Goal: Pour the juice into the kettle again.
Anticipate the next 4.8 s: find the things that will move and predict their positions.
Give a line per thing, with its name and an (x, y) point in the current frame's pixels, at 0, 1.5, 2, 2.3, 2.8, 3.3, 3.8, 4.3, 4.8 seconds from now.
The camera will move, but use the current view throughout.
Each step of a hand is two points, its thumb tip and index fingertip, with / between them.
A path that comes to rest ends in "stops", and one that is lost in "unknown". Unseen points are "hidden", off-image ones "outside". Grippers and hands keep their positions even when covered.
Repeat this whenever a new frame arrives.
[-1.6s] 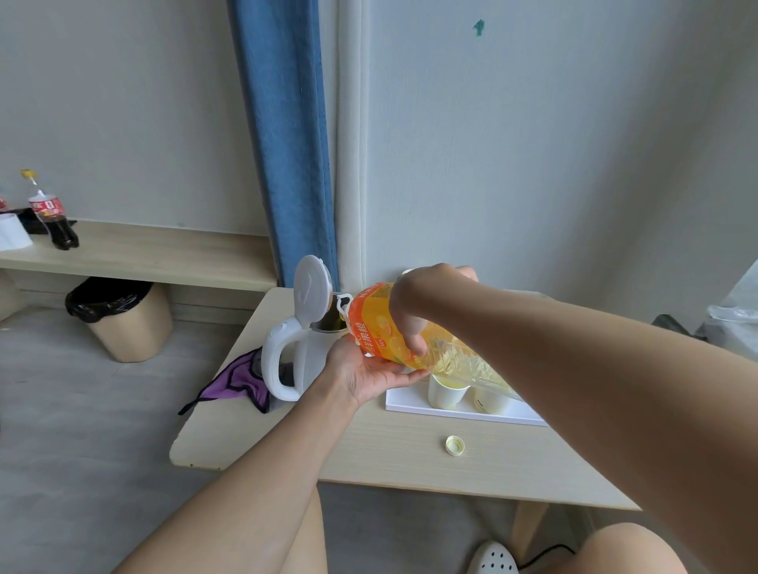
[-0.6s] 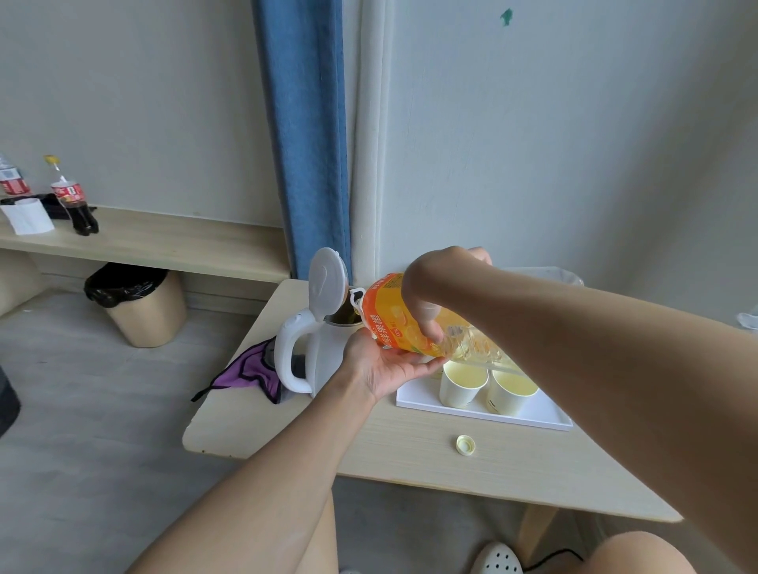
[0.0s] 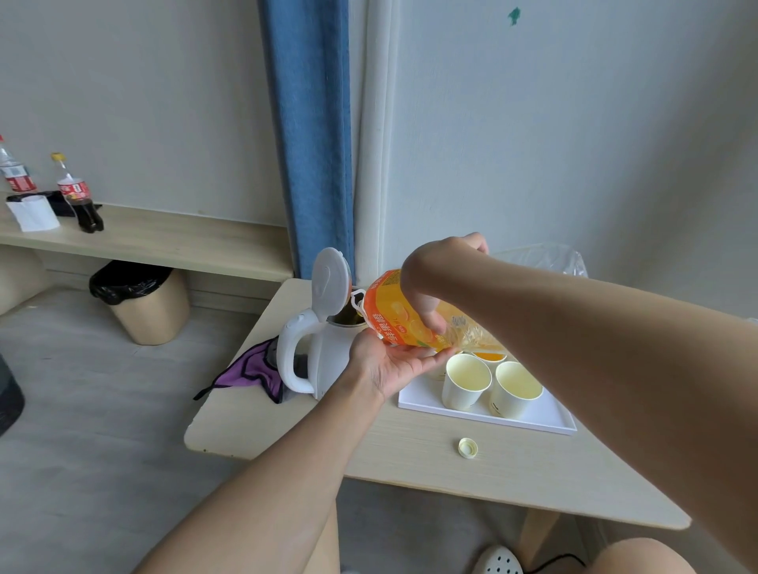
clear juice bottle with orange label: (456, 320) hidden hidden hidden (468, 351) (441, 389) (434, 392) stops
white bottle cap: (468, 447) (468, 447) (468, 447) (468, 447) (468, 447) (468, 447) (468, 447) (482, 385) (503, 292)

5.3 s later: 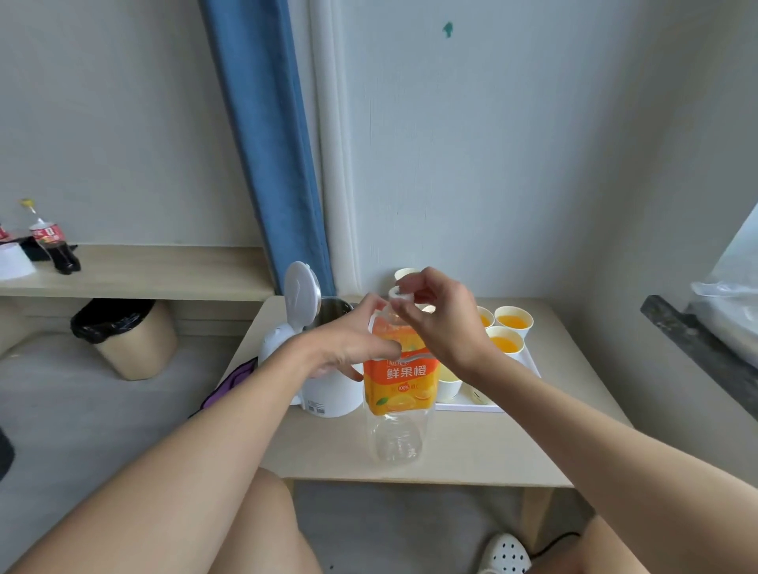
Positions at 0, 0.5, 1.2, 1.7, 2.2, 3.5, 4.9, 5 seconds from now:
left hand: (402, 359)/(397, 312) (422, 348)/(431, 324) (425, 349)/(434, 309) (427, 347)/(434, 309) (424, 349)/(434, 311) stops
right hand: (394, 300)/(400, 293) (388, 307)/(399, 290) (391, 314)/(407, 288) (399, 295)/(396, 277) (394, 302)/(394, 288) (396, 294)/(395, 284) (386, 295)/(396, 291) (390, 294)/(394, 290)

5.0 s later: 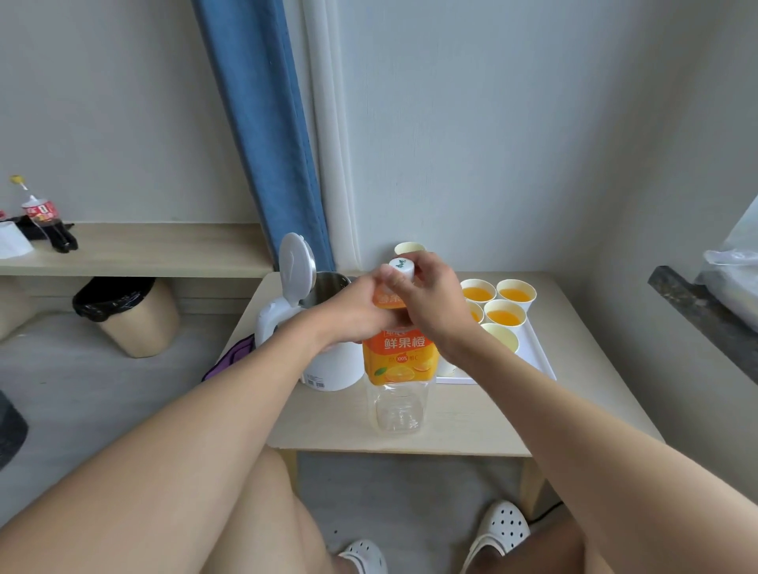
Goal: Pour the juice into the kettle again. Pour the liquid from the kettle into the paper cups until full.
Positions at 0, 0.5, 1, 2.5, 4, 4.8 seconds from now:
clear juice bottle with orange label: (399, 361) (400, 361) (401, 298) (334, 241) (349, 235) (349, 235)
white bottle cap: (402, 266) (402, 266) (396, 188) (336, 183) (346, 176) (346, 176)
white electric kettle: (328, 348) (328, 348) (328, 348) (327, 338) (337, 343) (346, 345)
left hand: (419, 316)/(428, 285) (418, 314)/(429, 285) (427, 235)/(409, 204) (292, 231)/(301, 234) (315, 293)/(308, 299) (298, 334)/(312, 330)
right hand: (386, 263)/(390, 259) (383, 262)/(394, 257) (404, 300)/(414, 202) (318, 236)/(353, 207) (351, 283)/(366, 284) (304, 339)/(339, 335)

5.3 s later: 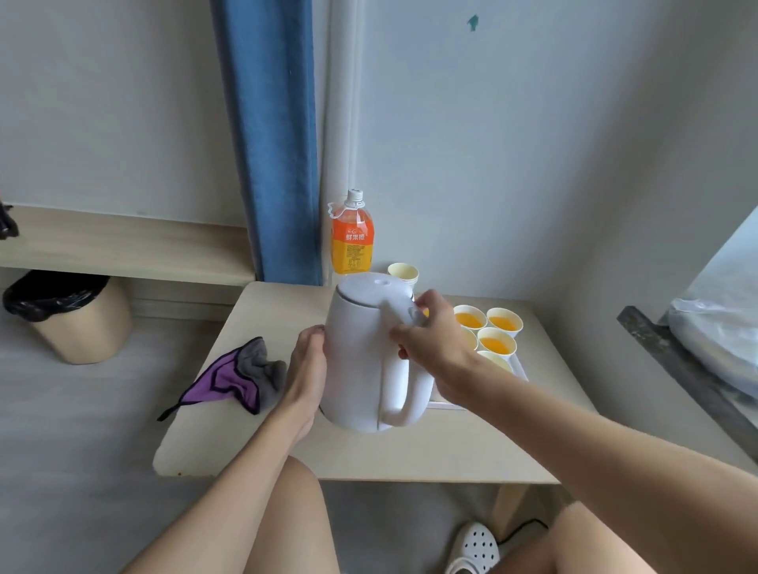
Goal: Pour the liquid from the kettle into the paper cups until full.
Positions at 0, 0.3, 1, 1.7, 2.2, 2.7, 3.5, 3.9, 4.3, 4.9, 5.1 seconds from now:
white electric kettle: (365, 353) (443, 315) (517, 315) (506, 321) (503, 323) (507, 324) (514, 327) stops
left hand: (321, 335)/(333, 342) (414, 305)/(412, 311) (526, 347)/(489, 323) (506, 351)/(481, 331) (507, 348)/(483, 335) (507, 351)/(485, 337) (512, 354)/(492, 340) stops
right hand: (396, 332)/(406, 317) (484, 282)/(484, 267) (529, 260)/(533, 263) (494, 264)/(513, 267) (490, 266)/(507, 267) (493, 268)/(511, 267) (500, 271)/(518, 270) stops

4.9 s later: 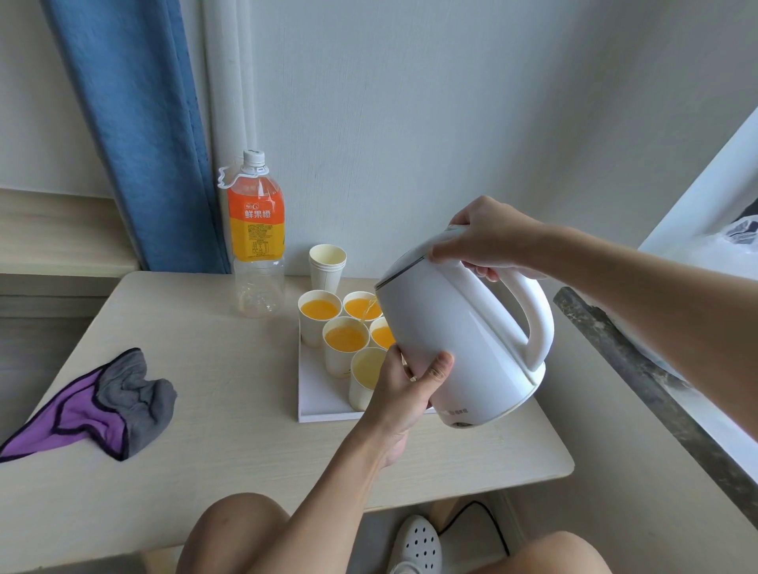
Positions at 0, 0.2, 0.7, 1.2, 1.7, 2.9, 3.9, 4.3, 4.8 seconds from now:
white electric kettle: (457, 329) (456, 329) (463, 340) (482, 392) (479, 389) (485, 391) stops
left hand: (452, 358)/(432, 341) (452, 358)/(433, 341) (459, 377)/(433, 346) (498, 418)/(454, 395) (495, 411)/(451, 394) (493, 414)/(460, 387) stops
right hand: (436, 259)/(457, 259) (435, 258)/(456, 259) (454, 261)/(480, 269) (453, 312)/(481, 316) (442, 310)/(471, 313) (448, 313)/(475, 303) (444, 314)/(474, 310) stops

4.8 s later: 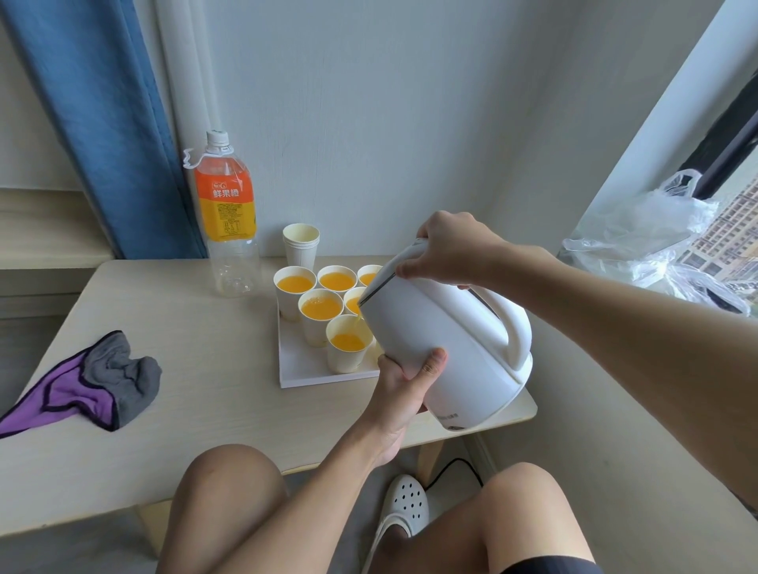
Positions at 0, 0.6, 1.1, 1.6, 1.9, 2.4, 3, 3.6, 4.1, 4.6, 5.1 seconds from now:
white electric kettle: (443, 336) (442, 336) (443, 335) (443, 334) (442, 334) (442, 333) (443, 333) (460, 338) (485, 338) stops
left hand: (451, 356)/(427, 342) (448, 355)/(425, 340) (447, 352)/(425, 341) (446, 350)/(427, 340) (446, 349)/(427, 339) (444, 347)/(428, 337) (446, 351)/(429, 340) (472, 357)/(432, 342) (495, 348)/(461, 348) stops
right hand: (398, 269)/(427, 264) (401, 266)/(426, 263) (398, 267)/(424, 259) (396, 268)/(422, 259) (394, 266)/(419, 256) (393, 266)/(418, 255) (394, 266)/(421, 257) (434, 267)/(459, 267) (447, 269)/(474, 270) (443, 272)/(474, 269) (441, 273)/(469, 269)

